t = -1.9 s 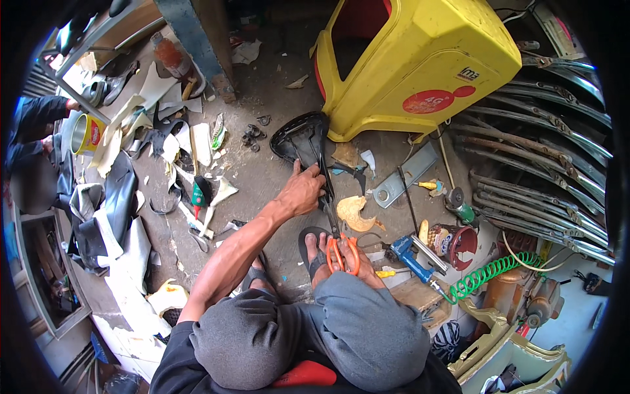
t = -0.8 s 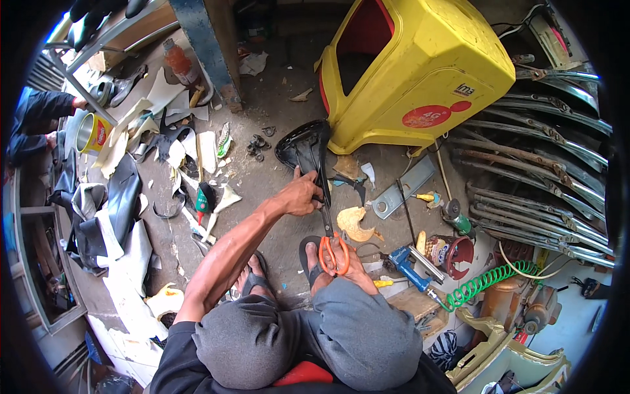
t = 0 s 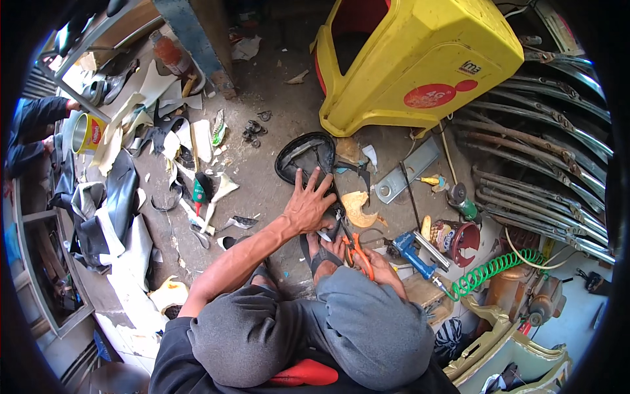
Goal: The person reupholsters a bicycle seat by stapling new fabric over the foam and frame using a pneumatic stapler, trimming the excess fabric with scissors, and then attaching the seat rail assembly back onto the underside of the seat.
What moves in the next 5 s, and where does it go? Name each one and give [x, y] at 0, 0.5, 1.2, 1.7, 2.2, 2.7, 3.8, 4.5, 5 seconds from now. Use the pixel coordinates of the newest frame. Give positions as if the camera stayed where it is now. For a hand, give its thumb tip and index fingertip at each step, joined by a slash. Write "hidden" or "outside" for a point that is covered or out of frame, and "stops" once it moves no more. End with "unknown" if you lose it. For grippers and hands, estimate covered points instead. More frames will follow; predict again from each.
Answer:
black bicycle saddle: [309, 167] [316, 179] stops
orange-handled scissors: [351, 241] [358, 255] [361, 258] [361, 255] [358, 252] [370, 251] [347, 234] [345, 233] [342, 227]
grey-backed black fabric offcut: hidden hidden [359, 226] [358, 224] [358, 217] [349, 176] stops
left hand: [327, 223]/[331, 196] [333, 233]/[349, 227] [347, 222]/[343, 215] [346, 222]/[342, 216] [338, 222]/[333, 217] [332, 212]/[329, 205] [325, 221]/[323, 216] stops
right hand: [354, 258]/[353, 258] [367, 263]/[361, 264] [362, 279]/[376, 265] [359, 270]/[373, 258] [356, 269]/[368, 261] [363, 246]/[368, 245] [342, 247]/[344, 245] [341, 247]/[343, 244] [335, 243]/[338, 237]

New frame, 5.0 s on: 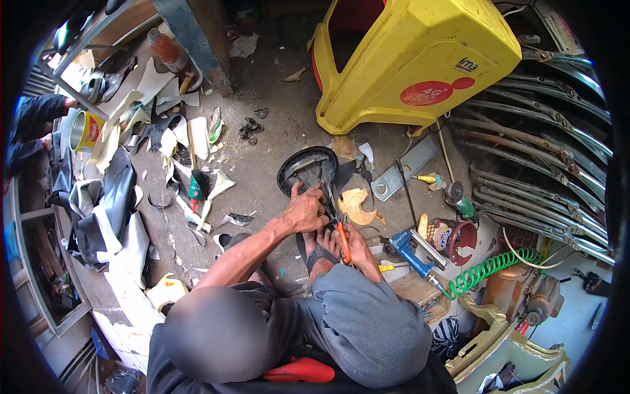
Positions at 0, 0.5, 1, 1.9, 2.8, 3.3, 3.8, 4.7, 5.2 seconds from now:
black bicycle saddle: [311, 178] [314, 181] [312, 178] [248, 125] [248, 122] [269, 124] [280, 131] [226, 145] [224, 146]
orange-handled scissors: [339, 225] [384, 212] [393, 209] stops
blue pneumatic stapler: [411, 252] [411, 252] [411, 252] [414, 243] [295, 251] [293, 250] [297, 250] [415, 234] [415, 234]
triangular black fabric scrap: hidden [268, 193] [253, 182] stops
left hand: [323, 220]/[318, 217] [275, 205]/[273, 197] [311, 204]/[309, 198] [260, 148]/[267, 143] [271, 151]/[264, 136] [295, 166]/[274, 146] [303, 171]/[282, 150] [200, 153]/[252, 134] [206, 161]/[256, 146]
right hand: [332, 241]/[335, 235] [380, 229]/[391, 221] [326, 202]/[332, 200] [416, 260]/[424, 233] [333, 254]/[320, 219] [326, 256]/[316, 222] [333, 256]/[320, 228] [346, 262]/[354, 243] [369, 244]/[386, 228]

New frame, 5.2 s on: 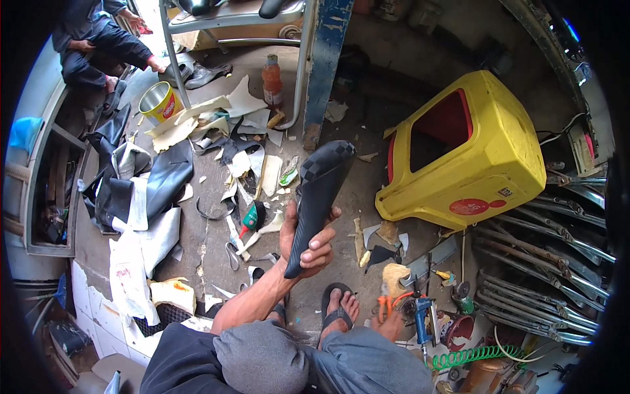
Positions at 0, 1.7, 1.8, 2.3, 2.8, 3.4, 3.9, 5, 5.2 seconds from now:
black bicycle saddle: [317, 199] [343, 235] stops
black metal seat clamp: [312, 190] [312, 190] [312, 190] [311, 190] [351, 238] [346, 249] [346, 240] [343, 230] [344, 235]
left hand: [290, 202]/[341, 209] [331, 256]/[324, 237] [313, 225]/[309, 211] [302, 193]/[311, 177] [338, 250]/[351, 228] [340, 253]/[341, 240] [338, 238]/[338, 231] [333, 237]/[334, 226] [335, 243]/[335, 232]
right hand: [375, 317]/[394, 307] [355, 232]/[355, 224] [356, 233]/[355, 226] [353, 241]/[360, 234] [354, 241]/[356, 229] [353, 249]/[352, 242] [341, 247]/[344, 230] [342, 240]/[343, 222] [343, 242]/[344, 225]

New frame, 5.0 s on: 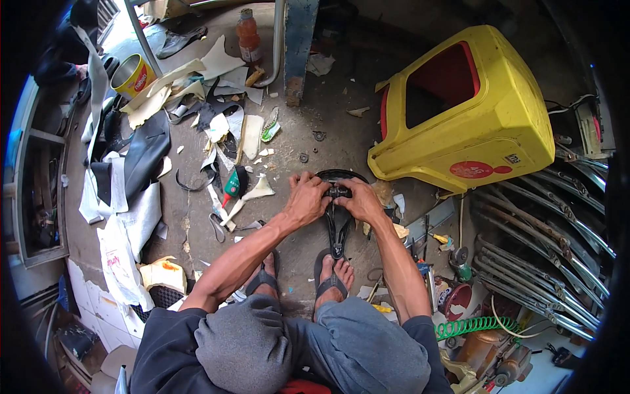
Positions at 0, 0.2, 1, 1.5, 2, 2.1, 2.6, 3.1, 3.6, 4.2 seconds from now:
black metal seat clamp: [339, 192] [339, 197] [344, 204] hidden hidden hidden hidden [347, 208] stops
round metal clamp plate: [319, 136] [319, 136] [319, 136] [319, 136] [319, 136] [319, 136] [335, 144] [352, 205] [350, 200] [352, 199]
small metal washer: [304, 158] [304, 158] [304, 158] [304, 158] [313, 164] [313, 170] stops
left hand: [328, 200]/[328, 187] [330, 206]/[329, 194] [333, 215]/[334, 198] [349, 214]/[343, 206] [343, 216]/[337, 210] [346, 214]/[342, 207] [340, 218]/[341, 207] [341, 219]/[341, 208] [343, 212]/[337, 202] [345, 210]/[339, 203]
right hand: [337, 203]/[338, 183] [339, 205]/[339, 186] [355, 213]/[353, 190] [314, 164]/[310, 152] [316, 168]/[313, 161] [322, 158]/[320, 149] [330, 147]/[335, 137] [353, 206]/[354, 204] [351, 198]/[353, 196] [354, 197]/[355, 196]

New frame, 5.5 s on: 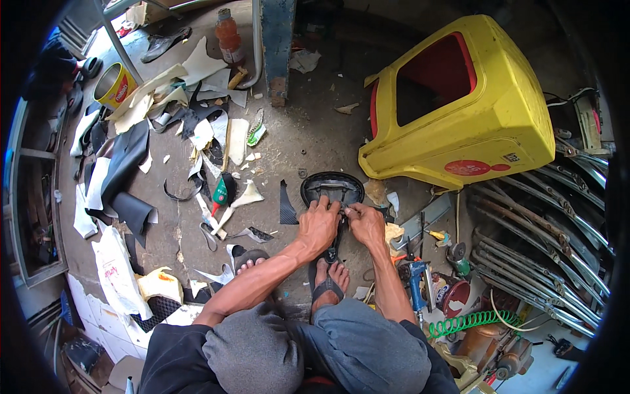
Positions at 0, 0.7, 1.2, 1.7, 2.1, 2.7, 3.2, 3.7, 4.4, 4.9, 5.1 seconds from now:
black metal seat clamp: [342, 210] [334, 210] [332, 208] [333, 208] [332, 207] [324, 210] [330, 210] stops
small metal washer: [303, 173] [303, 173] [303, 173] [303, 173] [303, 173] [304, 173] [363, 182] [351, 204] hidden hidden hidden
left hand: [337, 217]/[335, 206] [319, 218]/[327, 201] [316, 216]/[327, 202] [319, 213]/[326, 200] [319, 211]/[315, 202] stops
right hand: [348, 210]/[349, 208] [350, 214]/[352, 202] [342, 218]/[345, 206] [340, 218]/[342, 198] [341, 219]/[342, 201] [301, 173]/[306, 167] [363, 183]/[365, 179] [357, 207]/[356, 199] [346, 218]/[346, 209] stops

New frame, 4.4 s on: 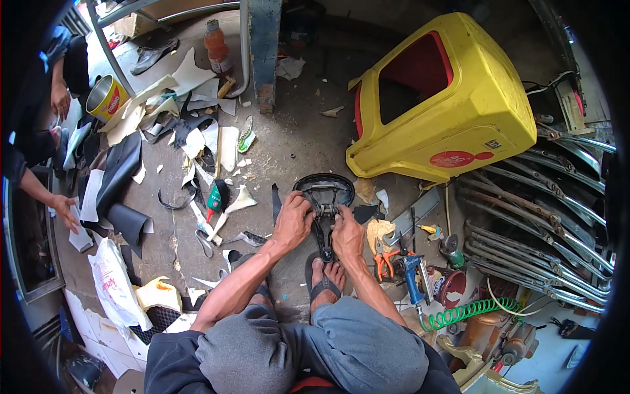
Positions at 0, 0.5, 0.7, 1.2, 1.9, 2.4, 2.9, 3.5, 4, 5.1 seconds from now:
left hand: [312, 216]/[310, 209] [312, 215]/[311, 208] [312, 215]/[309, 209] [312, 215]/[311, 208] [313, 214]/[311, 208] [314, 214]/[313, 207] [321, 222]/[315, 207] [315, 216]/[313, 207] [318, 213]/[317, 206] [329, 215]/[322, 197]
right hand: [338, 218]/[338, 209] [339, 216]/[340, 207] [339, 214]/[339, 206] [342, 214]/[342, 202] [340, 215]/[340, 196] [339, 217]/[340, 208] stops

